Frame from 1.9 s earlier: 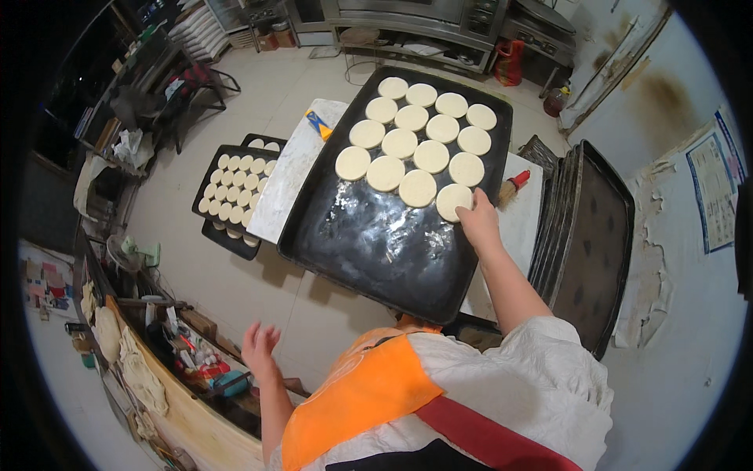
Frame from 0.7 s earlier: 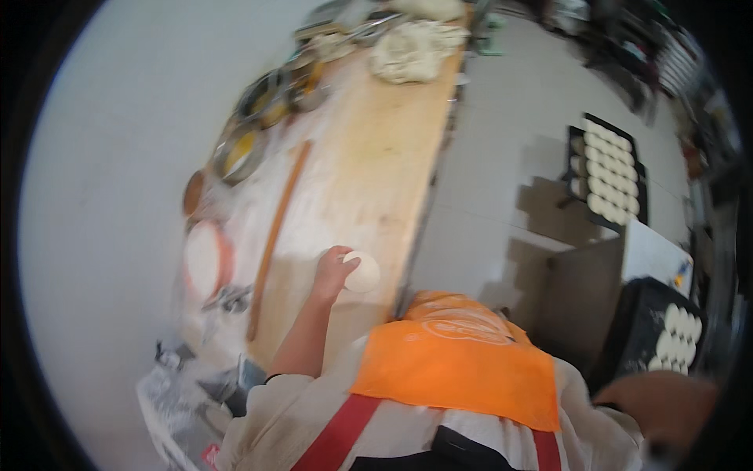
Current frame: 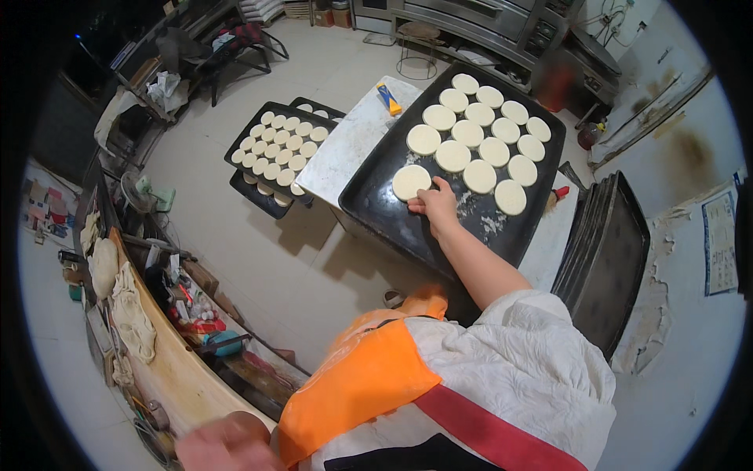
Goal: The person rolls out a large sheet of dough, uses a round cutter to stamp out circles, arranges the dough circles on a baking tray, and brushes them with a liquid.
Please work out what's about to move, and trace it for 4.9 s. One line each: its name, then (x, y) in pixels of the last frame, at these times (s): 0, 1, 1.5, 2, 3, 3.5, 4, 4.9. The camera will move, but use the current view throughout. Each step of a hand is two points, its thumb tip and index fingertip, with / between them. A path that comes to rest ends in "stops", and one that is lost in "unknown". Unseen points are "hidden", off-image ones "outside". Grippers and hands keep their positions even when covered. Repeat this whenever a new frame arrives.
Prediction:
large piece of pale dough: (134, 318) (134, 318) (134, 318) (134, 318) (149, 327) (186, 351) outside hidden
left hand: outside/(229, 464) (118, 428)/(116, 433) (72, 334)/(68, 323) unknown
right hand: (425, 191)/(438, 179) (104, 311)/(81, 331) (66, 254)/(50, 274) (109, 263)/(102, 257) (149, 302)/(137, 311) (173, 333)/(163, 338) (258, 452)/(254, 469) outside

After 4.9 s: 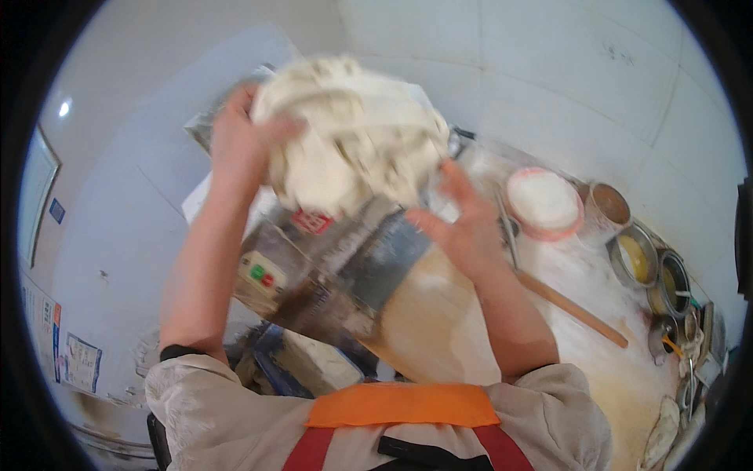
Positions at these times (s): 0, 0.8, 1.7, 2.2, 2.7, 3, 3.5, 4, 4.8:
large piece of pale dough: (351, 135) (289, 117) (343, 196) (372, 238) (376, 246) (388, 255) (425, 289) (408, 270) (433, 286)
left hand: (304, 130)/(284, 104) (284, 137)/(285, 113) (349, 159)/(359, 145) (296, 150)/(305, 136) (245, 122)/(253, 102) (322, 234)/(330, 203) (463, 364)/(475, 337) (407, 311)/(388, 297) (410, 295)/(401, 281)
right hand: (415, 236)/(433, 182) (272, 310)/(253, 279) (508, 264)/(521, 274) (407, 239)/(412, 236) (382, 254)/(392, 253) (413, 282)/(420, 278) (494, 355)/(494, 349) (449, 284)/(462, 262) (492, 290)/(495, 262)

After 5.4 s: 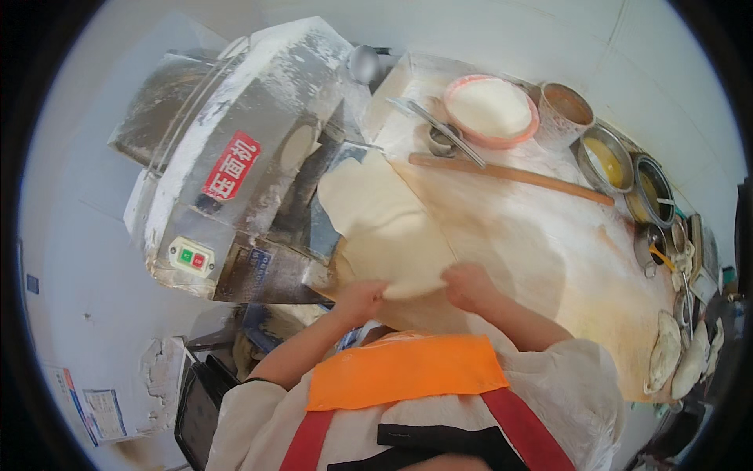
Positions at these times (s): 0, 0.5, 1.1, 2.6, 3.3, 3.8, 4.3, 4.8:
large piece of pale dough: (388, 230) (439, 247) (450, 253) (290, 113) (210, 103) (210, 95) (313, 191) (322, 197)
left hand: (384, 298)/(391, 283) (377, 227)/(367, 224) (445, 268)/(442, 234) (235, 28)/(226, 35) (192, 132)/(186, 98) (202, 124)/(212, 102) (205, 122)/(210, 101) (150, 108)/(135, 77)
right hand: (448, 284)/(448, 280) (486, 223)/(496, 219) (507, 179)/(507, 180) (423, 210)/(408, 183) (372, 239)/(371, 235) (346, 211)/(348, 207) (324, 179)/(326, 177) (343, 193)/(354, 187)

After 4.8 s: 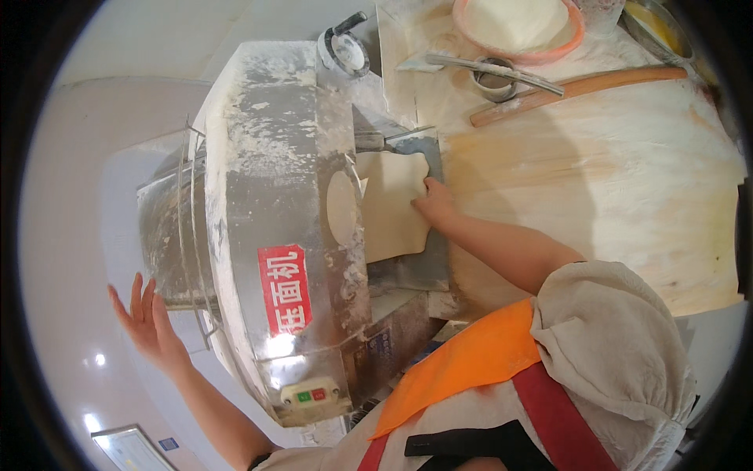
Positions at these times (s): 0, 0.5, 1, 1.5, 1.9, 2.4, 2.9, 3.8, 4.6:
large piece of pale dough: (392, 206) (406, 207) (448, 192) (492, 189) (570, 204) (591, 219) stops
long wooden rolling pin: (582, 86) (582, 86) (582, 86) (582, 86) (582, 86) (582, 86) (583, 98) (629, 224) (632, 280)
left hand: (155, 299)/(117, 285) (470, 261)/(444, 231) (568, 229)/(567, 199) (419, 231)/(433, 214) (570, 264)/(577, 258) (377, 369)/(341, 388) (325, 374)/(295, 392) (560, 292)/(547, 263) (532, 297)/(534, 281)
right hand: (415, 201)/(422, 186) (482, 212)/(479, 206) (510, 183)/(502, 173) (572, 186)/(567, 171) (692, 208)/(695, 192) (649, 243)/(644, 213) (586, 111)/(572, 90) (639, 230)/(637, 209) (675, 286)/(680, 270)

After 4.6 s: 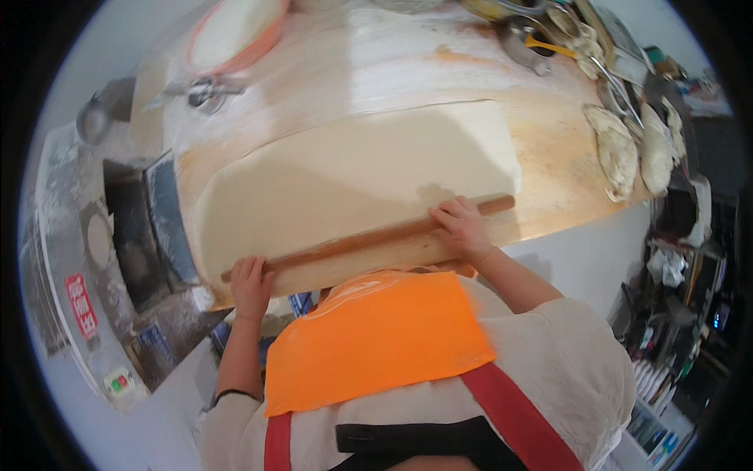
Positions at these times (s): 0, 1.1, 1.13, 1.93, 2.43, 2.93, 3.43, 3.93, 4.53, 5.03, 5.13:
long wooden rolling pin: (371, 238) (347, 123) (337, 115) (379, 112) (379, 112) (367, 103) (356, 119) (337, 69) stops
spiked dough roller with wooden handle: hidden hidden hidden (647, 129) (629, 133) (644, 143) (526, 114) (268, 172) (371, 200) (396, 181) (301, 215)
left hand: (270, 275)/(263, 261) (370, 218)/(366, 179) (370, 218)/(366, 180) (344, 225)/(338, 190) (336, 189)/(331, 153) (342, 115)/(335, 99) (303, 144)/(289, 127) (238, 270)/(216, 264) (228, 272)/(214, 261) (223, 236)/(206, 223) (218, 193)/(204, 181)
right hand: (439, 232)/(435, 214) (328, 130)/(327, 124) (330, 121)/(330, 116) (552, 81)/(556, 74) (625, 157)/(628, 168) (640, 163)/(640, 169) (557, 140)/(555, 124) (311, 160)/(296, 157) (416, 193)/(399, 192) (440, 180)/(421, 175) (349, 200)/(331, 198)

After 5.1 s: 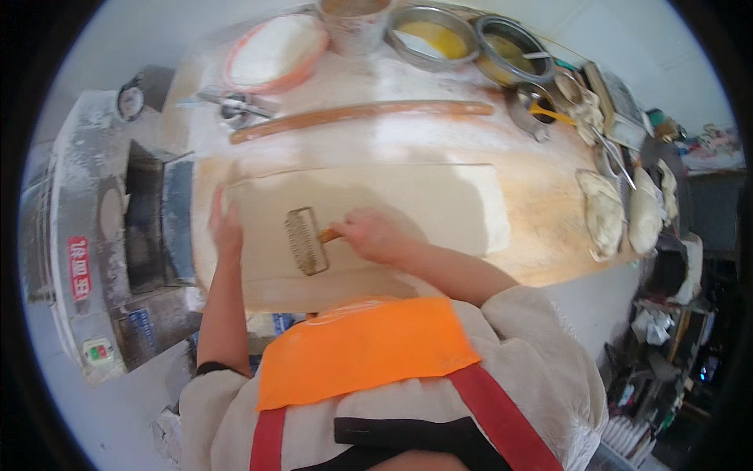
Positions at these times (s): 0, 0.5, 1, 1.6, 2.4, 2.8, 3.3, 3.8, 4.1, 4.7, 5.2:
round metal cutter with bar handle: (238, 110) (241, 108) (374, 167) (481, 190) (421, 191) (380, 199) (330, 249) (293, 175) (270, 228) (232, 253) (363, 81)
spiked dough roller with wooden handle: (308, 240) (520, 212) (577, 208) stops
left hand: (234, 202)/(223, 188) (253, 93)/(256, 98) (356, 191)/(355, 200) (482, 174)/(480, 164) (401, 201)/(395, 203) (364, 207)/(358, 204) (328, 254)/(325, 251) (295, 192)/(295, 194) (277, 238)/(276, 239) (248, 261)/(247, 257) (220, 247)/(216, 247)
right hand: (353, 235)/(337, 230) (545, 227)/(541, 216) (497, 201)/(518, 175) (497, 172)/(484, 147) (433, 179)/(418, 166) (399, 187)/(387, 172) (358, 225)/(345, 208) (322, 157)/(298, 143) (297, 209)/(278, 200) (256, 233)/(248, 227) (387, 86)/(398, 72)

